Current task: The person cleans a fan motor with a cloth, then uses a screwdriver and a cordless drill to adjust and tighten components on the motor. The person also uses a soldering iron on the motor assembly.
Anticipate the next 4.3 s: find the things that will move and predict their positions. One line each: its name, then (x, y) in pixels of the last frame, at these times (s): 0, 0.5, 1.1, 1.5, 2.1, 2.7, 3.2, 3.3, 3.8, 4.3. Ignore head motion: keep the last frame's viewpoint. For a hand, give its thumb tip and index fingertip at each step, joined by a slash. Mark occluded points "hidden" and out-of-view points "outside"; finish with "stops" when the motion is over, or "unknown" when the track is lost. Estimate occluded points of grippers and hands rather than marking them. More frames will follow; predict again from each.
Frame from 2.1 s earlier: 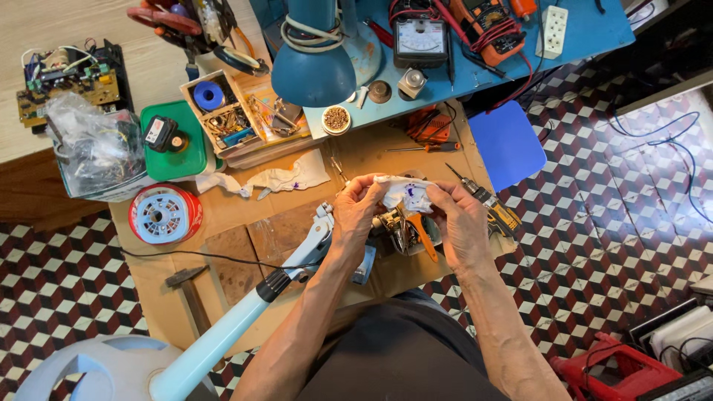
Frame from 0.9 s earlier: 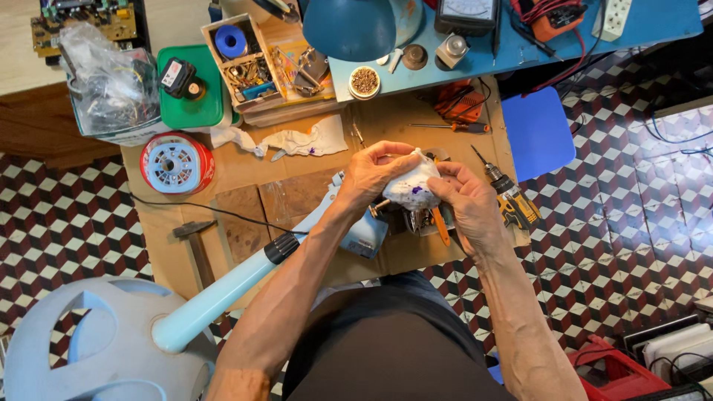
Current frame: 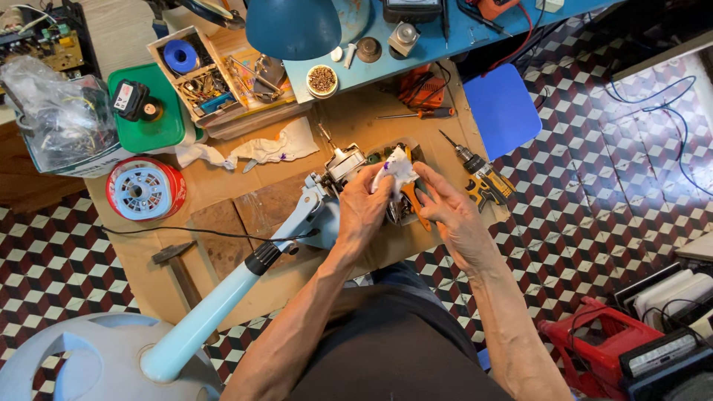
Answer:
crumpled white cloth with purple stains: (397, 170) (413, 176) (390, 186) (381, 193) (322, 197) (356, 182) (307, 182) (319, 172) (336, 161) (334, 162)
left hand: (389, 178)/(392, 174) (408, 189)/(416, 186) (384, 191)/(396, 183) (360, 193)/(382, 187) (313, 202)/(328, 197) (342, 183)/(358, 189) (297, 173)/(302, 192) (313, 166)/(311, 183) (332, 154)/(340, 166) (336, 152)/(341, 161)
right hand: (423, 212)/(419, 166) (415, 207)/(418, 163) (411, 229)/(411, 176) (388, 232)/(385, 182) (331, 230)/(321, 192) (414, 258)/(406, 216) (440, 233)/(439, 194) (433, 232)/(433, 195) (413, 214)/(428, 186) (394, 184)/(404, 158)

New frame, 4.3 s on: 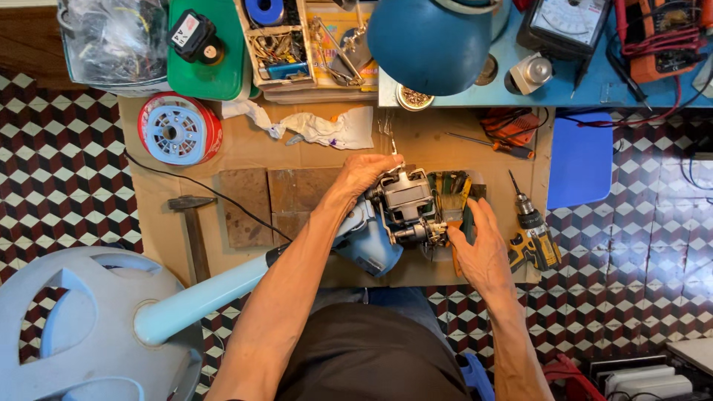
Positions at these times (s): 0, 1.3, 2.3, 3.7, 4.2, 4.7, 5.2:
crumpled white cloth with purple stains: (392, 169) (375, 167) (390, 170) (390, 163) stops
thin bent metal wire: hidden hidden hidden (458, 247) (466, 232) (485, 223) (501, 276)
left hand: (400, 162)/(399, 168) (375, 158)/(390, 153) (405, 155)/(403, 162) (401, 144)/(401, 153) stops
right hand: (453, 229)/(474, 201) (451, 245)/(453, 243) (470, 236)/(467, 241) (460, 259)/(466, 269) (473, 234)/(476, 228) (504, 225)/(506, 227) (508, 232)/(499, 224)

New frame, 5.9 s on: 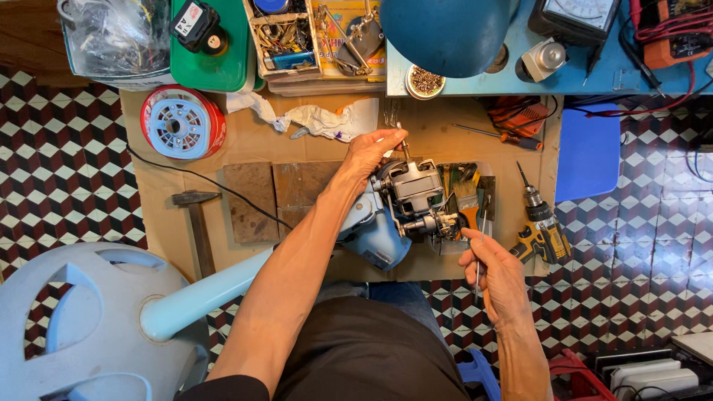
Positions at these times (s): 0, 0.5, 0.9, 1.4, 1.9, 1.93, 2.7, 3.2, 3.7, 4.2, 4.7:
thin bent metal wire: (479, 265) (474, 271) (472, 271) (470, 270) (472, 268) (472, 268) (467, 270) (468, 267) (470, 269) (463, 176) (456, 163)
right hand: (477, 241)/(465, 232) (471, 247)/(459, 238) (467, 246)/(455, 238) (464, 246)/(452, 238) (465, 248)/(452, 240) (465, 248)/(452, 240) (461, 249)/(450, 242) (460, 248)/(451, 241) (467, 244)/(453, 239) (466, 179)/(460, 166) (459, 167)/(454, 157)

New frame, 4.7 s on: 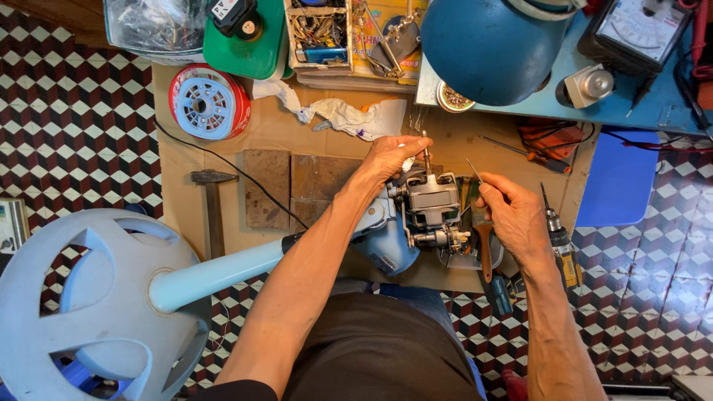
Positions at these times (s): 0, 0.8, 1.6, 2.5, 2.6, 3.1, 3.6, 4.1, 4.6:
crumpled white cloth with purple stains: (408, 162) (376, 198) (636, 382) (615, 399) (618, 399) (531, 323) (315, 283) (301, 257) (285, 229)
light blue pedestal fan with exposed motor: (296, 244) (296, 244) (296, 244) (296, 244) (296, 244) (296, 244) (296, 244) (327, 236) (330, 207)
thin bent metal wire: (481, 182) (536, 317) outside outside outside (535, 374) (507, 342) (510, 268) (526, 253)
left hand: (425, 142)/(425, 146) (379, 181)/(377, 155) (630, 371)/(622, 373) (609, 395)/(609, 389) (605, 396)/(600, 392) (529, 316)/(535, 309) (295, 264)/(311, 259) (265, 236)/(287, 240) (264, 194)/(281, 203)
right hand: (484, 186)/(480, 175) (549, 308)/(540, 287) outside/(619, 393) outside/(586, 382) outside/(584, 388) (597, 399)/(563, 368) (504, 324)/(492, 304) (507, 262)/(502, 244) (531, 256)/(522, 240)

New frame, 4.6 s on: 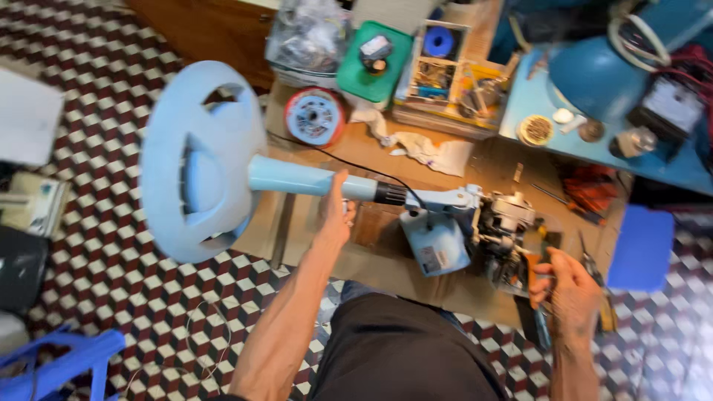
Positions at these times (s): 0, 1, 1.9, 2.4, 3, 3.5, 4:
crumpled white cloth with purple stains: (345, 207) hidden hidden (503, 195) hidden hidden hidden
light blue pedestal fan with exposed motor: (390, 194) (397, 200) (377, 205) stops
thin bent metal wire: (550, 252) (571, 236) (556, 196) (555, 191) (538, 186) (528, 191) (532, 220)
left hand: (340, 171)/(346, 186) (487, 209)/(477, 211) (517, 205)/(504, 200) (521, 206)/(506, 201) (520, 206)/(506, 199) (518, 208)/(504, 201) (507, 193)/(497, 197)
right hand: (556, 254)/(546, 247) (578, 224)/(561, 212) (551, 193)/(543, 193) (546, 190)/(542, 188) (536, 184)/(532, 186) (523, 192)/(521, 194) (527, 225)/(522, 229)

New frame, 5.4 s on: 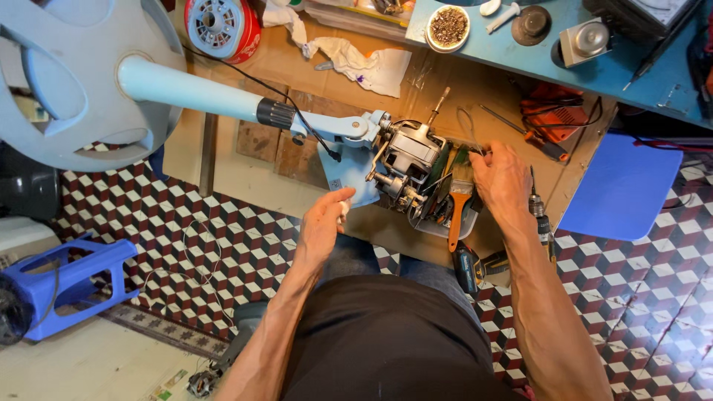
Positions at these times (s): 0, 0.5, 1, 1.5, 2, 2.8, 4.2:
crumpled white cloth with purple stains: (343, 208) (331, 187) (315, 195) (373, 248) (438, 209) stops
yellow and black cordless drill: (541, 239) (541, 239) (541, 239) (541, 239) (525, 263) (321, 248) (244, 139)
left hand: (339, 202)/(354, 192) (336, 178)/(358, 174) (334, 189)/(350, 179) (379, 237)/(388, 237) (414, 232)/(408, 211) (291, 266)/(315, 281) (250, 158)/(267, 163)
right hand: (474, 155)/(487, 154) (445, 231)/(454, 228) (426, 269)/(434, 267) (472, 271)/(477, 270) (490, 266)/(498, 275) (265, 293)/(283, 265) (373, 175)/(371, 170)

